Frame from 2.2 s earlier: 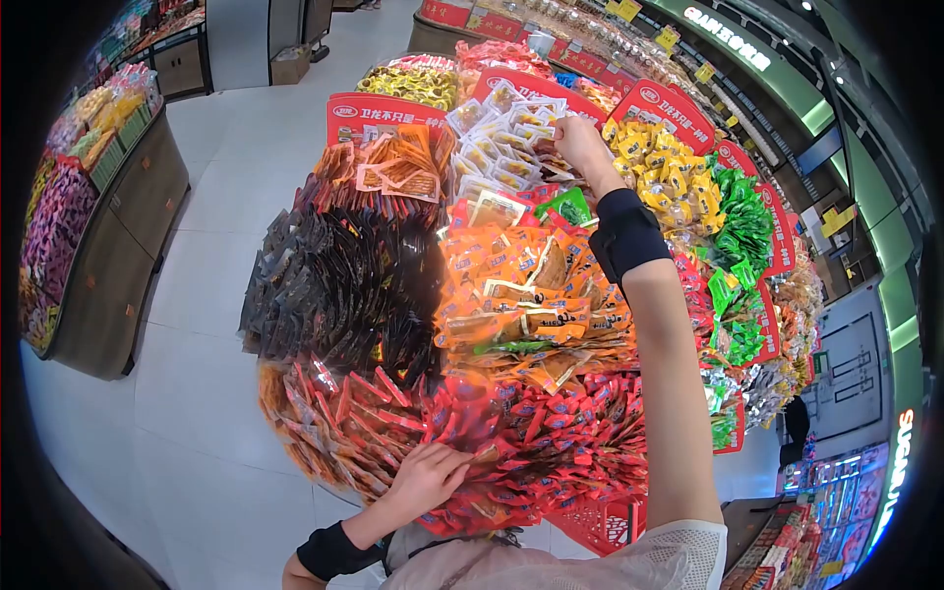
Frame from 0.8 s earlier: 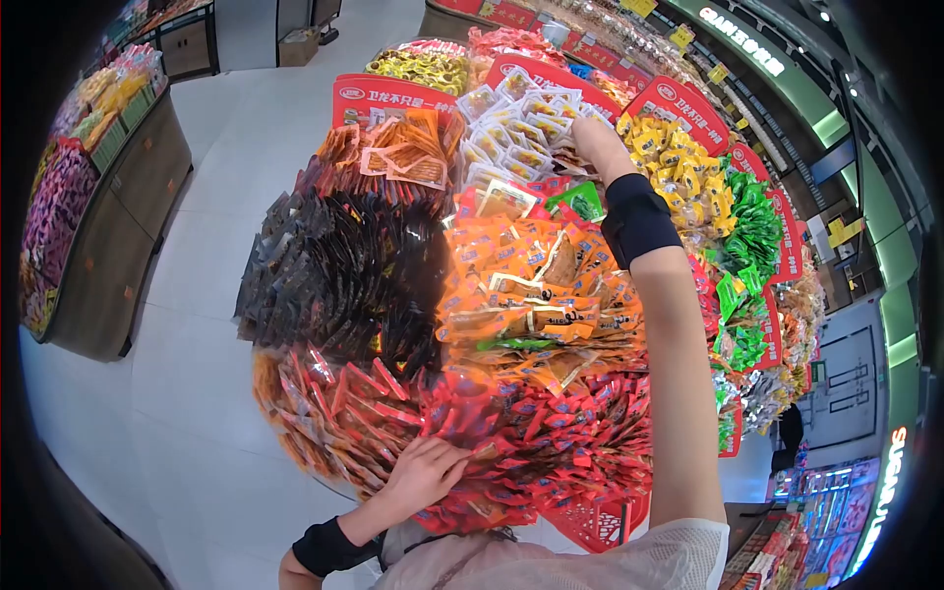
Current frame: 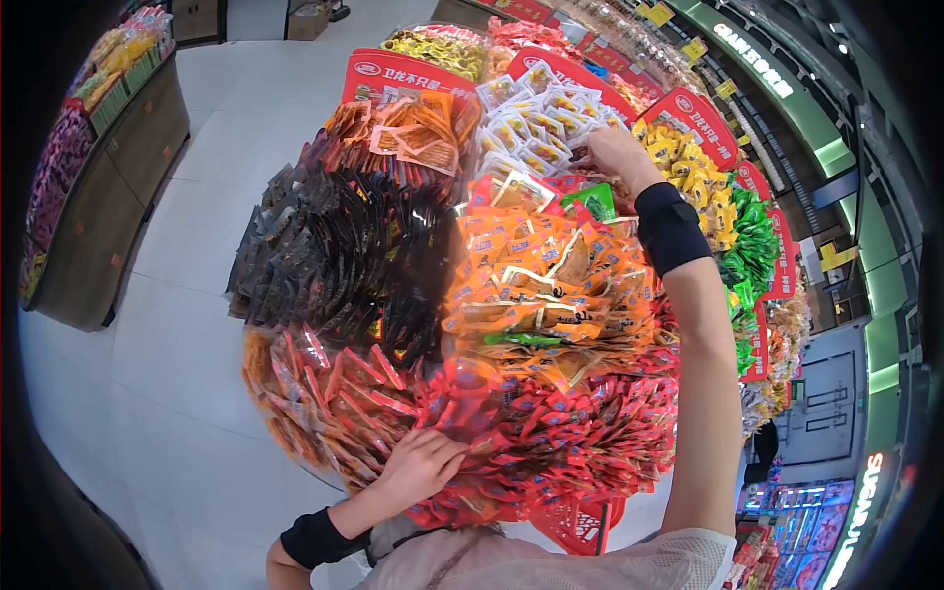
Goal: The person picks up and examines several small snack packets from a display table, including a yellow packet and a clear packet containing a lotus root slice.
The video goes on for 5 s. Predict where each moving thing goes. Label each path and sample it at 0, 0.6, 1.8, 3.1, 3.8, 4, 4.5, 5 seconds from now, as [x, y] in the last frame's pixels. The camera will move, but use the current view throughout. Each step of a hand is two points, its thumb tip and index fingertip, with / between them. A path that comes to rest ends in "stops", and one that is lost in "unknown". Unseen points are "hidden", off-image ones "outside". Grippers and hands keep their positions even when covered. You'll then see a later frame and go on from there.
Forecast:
right hand: [595, 148]/[599, 149] [579, 159]/[580, 156] [594, 164]/[599, 157] [560, 127]/[570, 120] [791, 346]/[786, 337] [787, 400]/[787, 388] [726, 470]/[728, 464] [666, 487]/[669, 482]

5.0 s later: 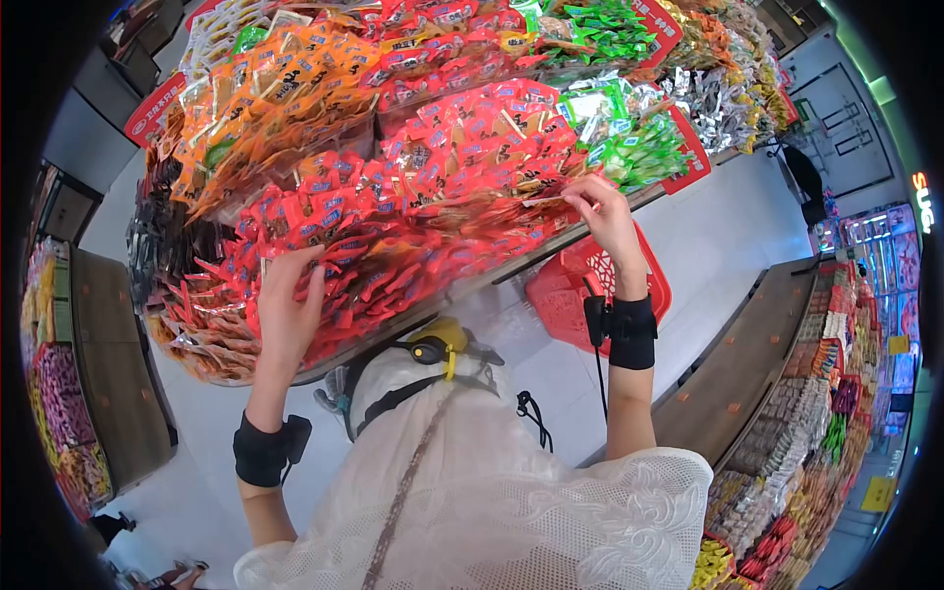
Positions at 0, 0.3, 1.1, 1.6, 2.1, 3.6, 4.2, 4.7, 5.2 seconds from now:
white-edged clear packet of red-brown snack: [547, 199] [566, 177] [379, 177] [370, 178] [351, 173] [349, 200] [345, 204] [350, 202] [351, 194]
left hand: [318, 270]/[316, 250] [343, 254]/[342, 232] [360, 224]/[361, 207] [346, 222]/[353, 207] [340, 223]/[324, 202] [335, 241]/[336, 218] [327, 245]/[330, 220] unknown
right hand: [571, 198]/[570, 189] [605, 163]/[602, 158] [413, 133]/[414, 133] [402, 134]/[401, 134] [397, 139]/[394, 134] [378, 161]/[379, 166] [380, 164]/[379, 175] [385, 162]/[381, 172] [385, 157]/[377, 161]

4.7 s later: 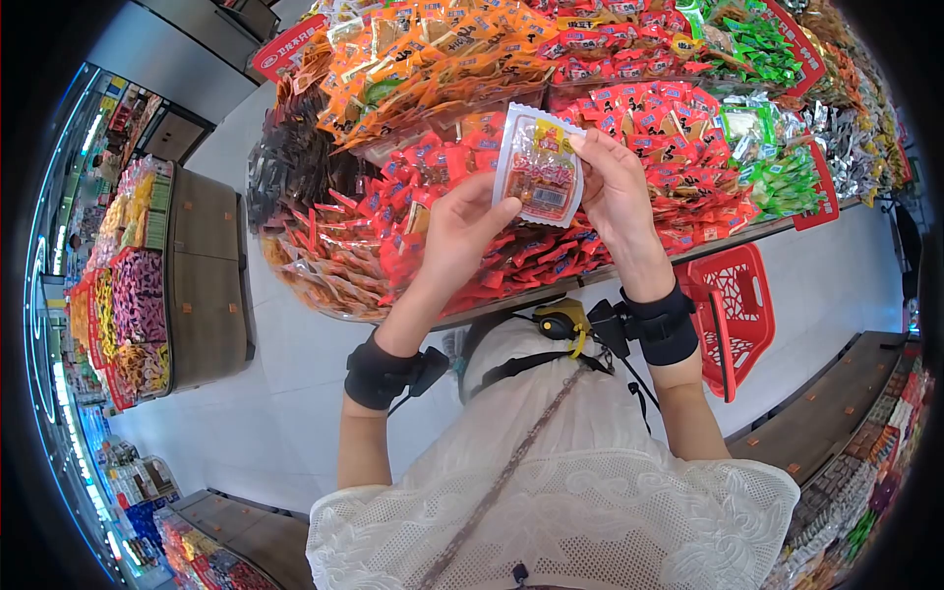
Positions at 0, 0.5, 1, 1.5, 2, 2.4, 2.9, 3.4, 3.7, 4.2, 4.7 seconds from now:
white-edged clear packet of red-brown snack: [541, 167] [548, 159] [552, 162] [556, 165] [549, 159] [525, 145] [550, 166] [546, 165] [549, 166] stops
right hand: [583, 137]/[579, 146] [589, 132]/[579, 134] [582, 144]/[558, 130] [583, 144]/[558, 129] [579, 145]/[565, 137] [595, 142]/[578, 132] [576, 148]/[566, 133] [573, 151]/[566, 140] [576, 149]/[568, 139] [579, 149]/[573, 142] [583, 148]/[576, 143]

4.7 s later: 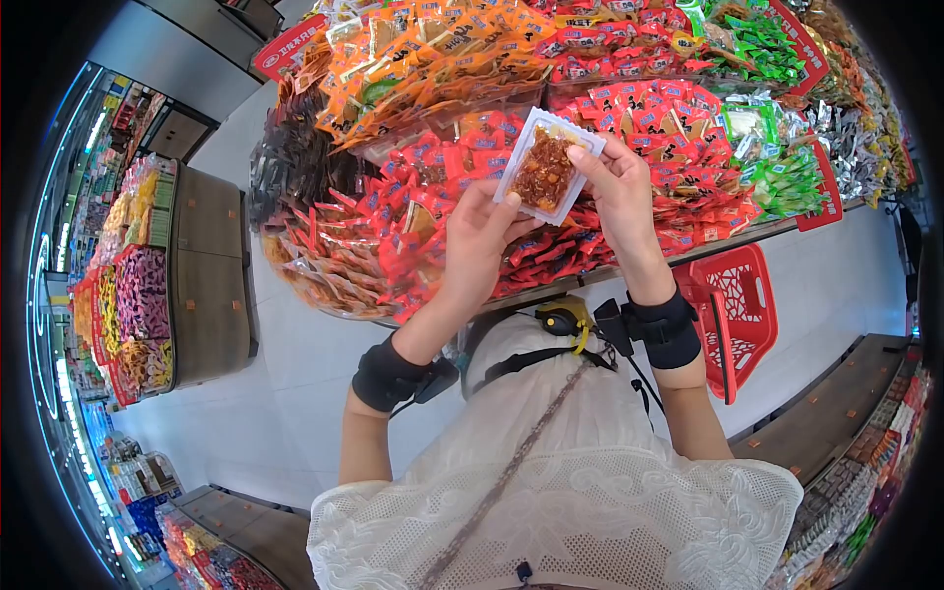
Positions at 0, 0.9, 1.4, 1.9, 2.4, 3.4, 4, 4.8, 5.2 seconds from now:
white-edged clear packet of red-brown snack: [549, 167] [542, 165] [524, 180] [507, 187] [470, 152] outside outside stops
right hand: [577, 147]/[571, 143] [572, 156]/[565, 145] [585, 151]/[553, 159] [553, 173]/[536, 168] [502, 137]/[498, 129] outside outside outside outside

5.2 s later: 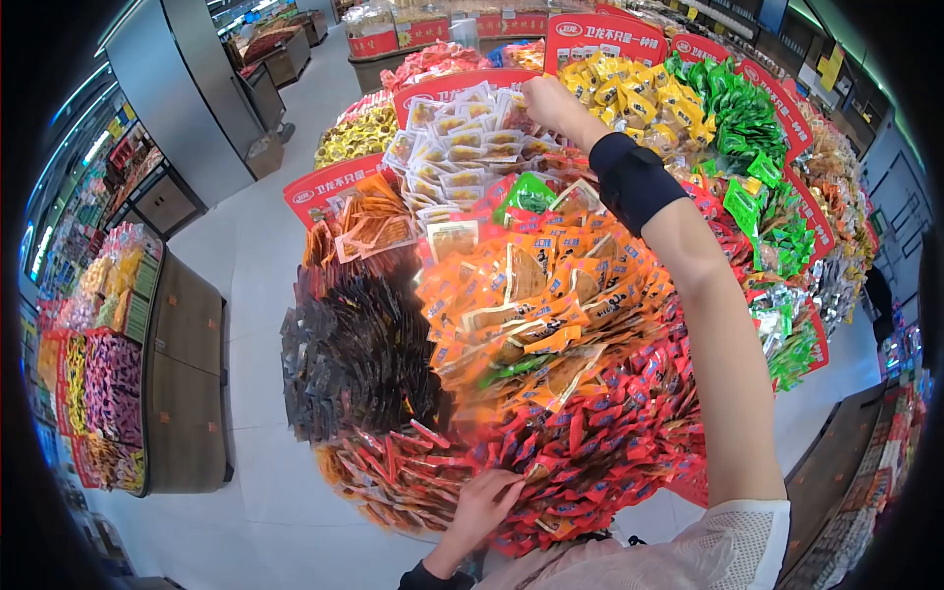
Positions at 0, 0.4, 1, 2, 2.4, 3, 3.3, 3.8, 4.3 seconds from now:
right hand: [524, 108]/[530, 104] [523, 118]/[533, 111] [538, 129]/[530, 115] [524, 119]/[522, 116] [526, 125]/[521, 120] [524, 123]/[525, 116] [524, 123]/[520, 116] [593, 164]/[592, 148] [710, 385]/[713, 368]

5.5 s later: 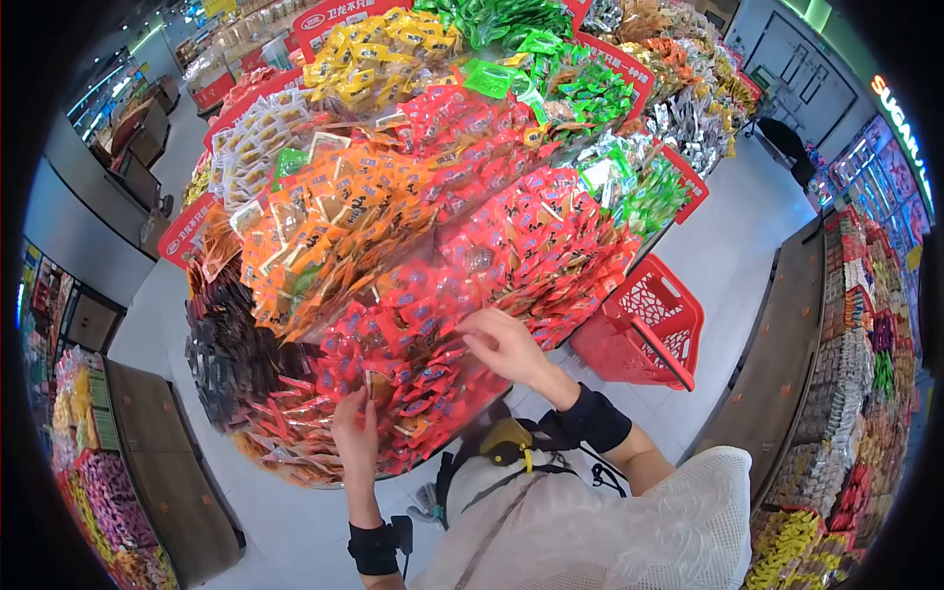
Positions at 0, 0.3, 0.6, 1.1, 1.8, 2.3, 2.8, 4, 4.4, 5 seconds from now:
yellow and clear snack packet: [538, 136] [538, 136] [538, 136] [538, 136] [538, 136] [538, 136] [531, 138] [539, 197] [538, 209] [539, 213]
left hand: [369, 403]/[362, 390] [368, 407]/[359, 390] [370, 415]/[357, 395] [474, 374]/[469, 354] [529, 329]/[526, 313] [549, 322]/[546, 308] [559, 304]/[556, 289] [529, 225]/[510, 218] [530, 238]/[519, 230] [531, 242]/[526, 236]
right hand: [471, 338]/[464, 326] [466, 343]/[460, 333] [467, 339]/[460, 329] [500, 313]/[492, 304] [570, 121]/[565, 116] [558, 123]/[554, 115] [543, 128]/[540, 123] [550, 168]/[551, 163] [542, 174]/[540, 177] [535, 178]/[530, 182]

